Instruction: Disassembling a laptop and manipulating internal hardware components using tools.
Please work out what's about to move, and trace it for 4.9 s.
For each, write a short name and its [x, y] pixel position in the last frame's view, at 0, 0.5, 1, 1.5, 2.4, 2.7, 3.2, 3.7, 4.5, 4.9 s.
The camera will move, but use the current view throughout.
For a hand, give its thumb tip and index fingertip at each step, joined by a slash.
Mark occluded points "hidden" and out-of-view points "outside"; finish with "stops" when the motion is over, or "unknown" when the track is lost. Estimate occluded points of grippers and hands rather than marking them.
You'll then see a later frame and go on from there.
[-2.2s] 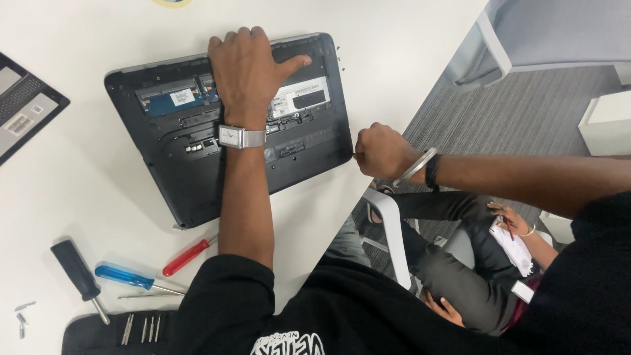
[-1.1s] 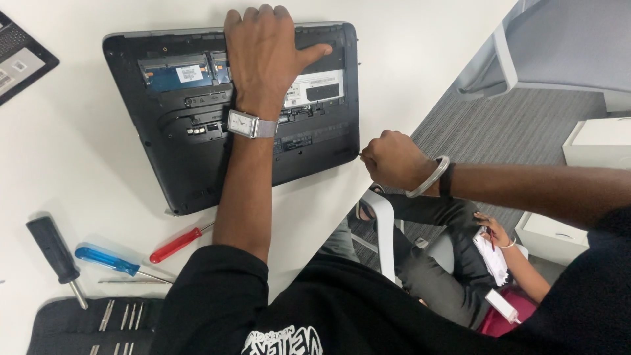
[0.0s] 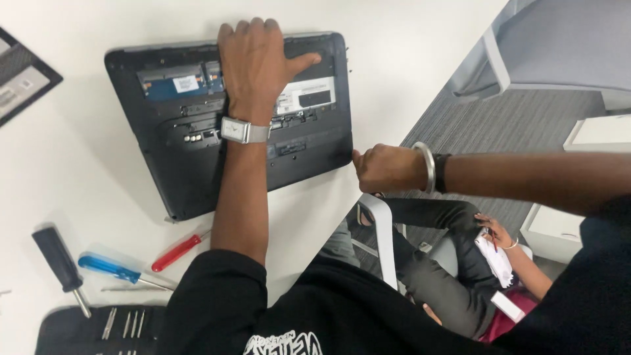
black laptop: [233, 122] [241, 112] [248, 109] [251, 112] [252, 112] [249, 112] [256, 114] [247, 118] [242, 99] [237, 99]
silver precision screwdriver: [368, 164] [382, 172] [422, 187] [405, 165] [382, 168] [370, 163] [359, 162] [346, 161] [310, 150] [307, 146]
left hand: [318, 60]/[270, 49] [325, 59]/[275, 54] [327, 60]/[276, 54] [324, 61]/[273, 56] [325, 64]/[275, 54] [324, 64]/[274, 55] [330, 65]/[282, 57] [315, 65]/[269, 50] [322, 47]/[273, 34] [314, 38]/[275, 30]
right hand: [372, 163]/[357, 150] [382, 168]/[370, 167] [424, 190]/[416, 186] [395, 165]/[388, 159] [379, 167]/[376, 163] [375, 165]/[377, 166] [371, 165]/[380, 168] [341, 162]/[337, 159] [305, 147]/[308, 152] [304, 146]/[309, 161]

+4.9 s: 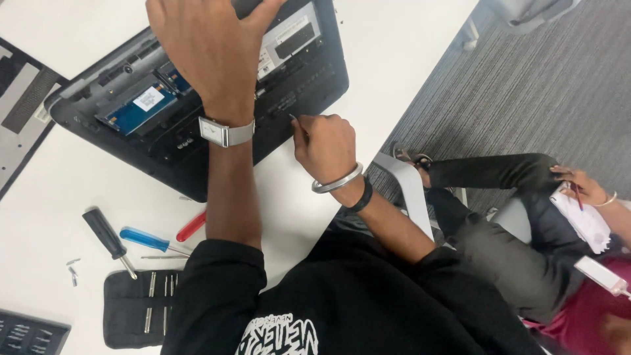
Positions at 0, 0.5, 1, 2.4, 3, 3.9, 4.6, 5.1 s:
black laptop: [202, 87] [211, 95] [207, 81] [220, 92] [216, 99] [211, 96] [199, 96] [204, 94]
silver precision screwdriver: [299, 123] [299, 121] hidden [332, 140] [321, 134] [306, 123] [299, 120] [306, 123]
left hand: outside [255, 17]/[218, 11] [255, 15]/[222, 17] [248, 35]/[203, 25] [258, 36]/[204, 26] [255, 22]/[196, 15] [243, 20]/[197, 14] [242, 26]/[198, 21]
right hand: [294, 123]/[304, 139] [301, 129]/[310, 136] [317, 110]/[312, 106] [325, 137]/[323, 129] [316, 130]/[320, 139] [308, 126]/[316, 138] [312, 128]/[308, 118] [322, 127]/[307, 109]

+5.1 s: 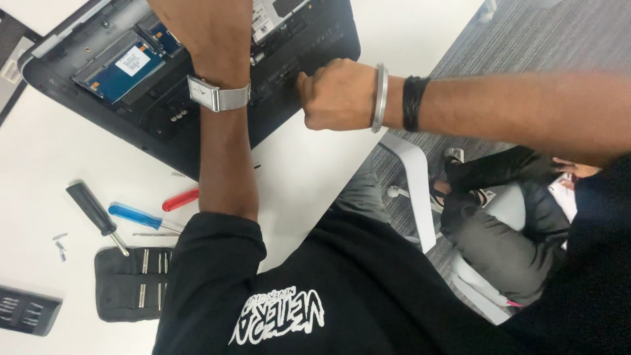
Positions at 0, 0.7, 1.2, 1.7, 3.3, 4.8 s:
black laptop: [195, 61] [207, 72] [213, 62] [220, 53] hidden [274, 91]
silver precision screwdriver: [303, 89] [315, 94] [328, 83] [330, 71] hidden [380, 122]
left hand: outside [248, 56]/[207, 59] [252, 91]/[212, 92] [270, 130]/[228, 131] unknown
right hand: [320, 94]/[303, 73] [310, 90]/[318, 106] [324, 74]/[319, 93] [328, 69]/[335, 82] [329, 87]/[335, 86] [368, 121]/[366, 135]

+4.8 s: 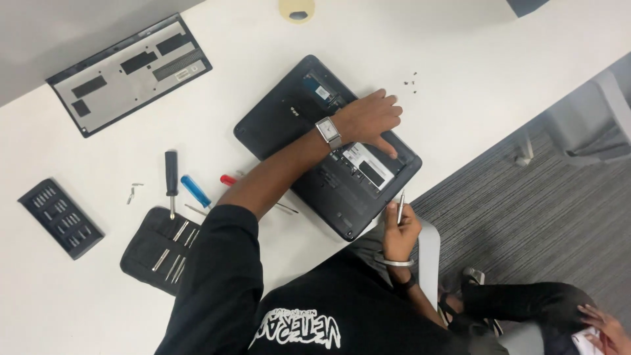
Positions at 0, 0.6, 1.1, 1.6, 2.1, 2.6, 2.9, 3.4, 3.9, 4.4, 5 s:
black laptop: [327, 148] [308, 148] [300, 161] [309, 166] [309, 166] [302, 158] [301, 157] [309, 161] [322, 159] [312, 160] [312, 149]
silver precision screwdriver: [400, 209] [423, 169] [535, 55] [504, 116] [428, 124] [400, 144] [401, 137] [431, 134] [447, 139] [440, 147] [425, 164]
left hand: [393, 159]/[379, 128] [338, 151]/[323, 131] [286, 159]/[271, 150] [277, 224]/[266, 205] [231, 227]/[232, 224] [288, 175]/[276, 150] [288, 152]/[269, 109] [293, 139]/[265, 97] [354, 208]/[342, 161] [353, 222]/[341, 180] [312, 163]/[296, 128]
right hand: [391, 204]/[385, 214] [421, 157]/[407, 163] [553, 43]/[506, 64] [523, 113]/[482, 140] [415, 115]/[412, 128] [393, 136]/[386, 147] [391, 131]/[385, 142] [427, 127]/[409, 136] [447, 136]/[423, 140] [447, 141]/[426, 140] [433, 156]/[410, 159]

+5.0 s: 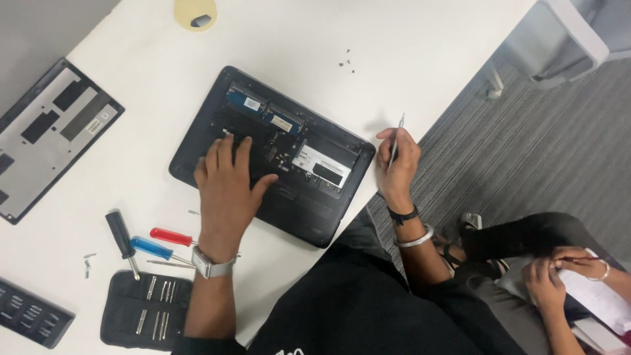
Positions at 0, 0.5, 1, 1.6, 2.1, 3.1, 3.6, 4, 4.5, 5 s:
black laptop: [273, 157] [271, 154] [272, 157] [286, 149] [268, 155] [268, 155] [268, 155] [268, 155] [268, 155] [281, 153]
silver precision screwdriver: [396, 141] [397, 148] [371, 169] [359, 176] [332, 149] [316, 154] [292, 169] [297, 166] [295, 166] [416, 132]
left hand: [277, 171]/[250, 137] [179, 114]/[142, 96] [243, 127]/[193, 103] [259, 98]/[232, 83] [243, 177]/[238, 165] [204, 173]/[188, 149] [271, 188]/[276, 170] [268, 183]/[271, 179] [263, 184]/[265, 179] [206, 146]/[181, 131]
right hand: [403, 130]/[380, 138] [405, 141]/[377, 157] [368, 170]/[359, 180] [358, 174]/[348, 182] [338, 139]/[325, 137] [345, 144]/[310, 145] [331, 146]/[282, 169] [326, 148]/[296, 162] [330, 149]/[302, 160] [436, 112]/[411, 139]

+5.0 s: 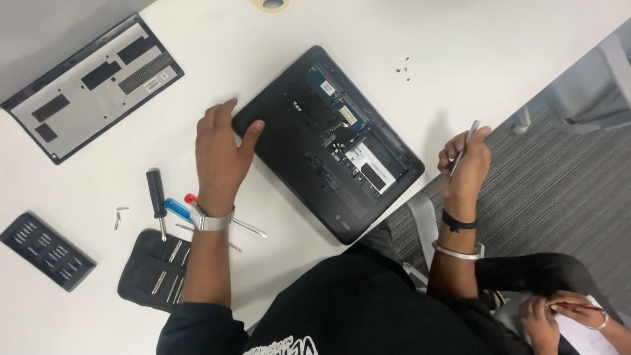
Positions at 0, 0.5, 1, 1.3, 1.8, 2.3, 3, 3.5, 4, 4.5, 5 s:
black laptop: [328, 145] [328, 145] [311, 133] [313, 131] [313, 161] [312, 158] [309, 157] [315, 144] [314, 142] [310, 143] [308, 148]
silver precision screwdriver: [464, 149] [443, 131] [427, 124] [438, 116] [435, 106] [396, 108] [402, 125] [364, 142] [356, 144] [354, 145] [347, 170]
left hand: [262, 125]/[239, 106] [267, 151]/[231, 130] [339, 157]/[312, 121] [358, 169]/[340, 135] [349, 177]/[333, 168] [307, 125]/[303, 106] [301, 123]/[303, 112] [271, 112]/[272, 102] [278, 115]/[275, 106] [279, 118]/[275, 109] [282, 119]/[275, 112]
right hand: [489, 134]/[457, 155] [455, 126]/[431, 144] [448, 107]/[422, 124] [451, 106]/[433, 113] [452, 96]/[432, 101] [402, 104]/[394, 98] [411, 117]/[397, 122] [364, 139]/[363, 135] [352, 144]/[352, 137] [348, 147]/[348, 141] [341, 168]/[343, 162]

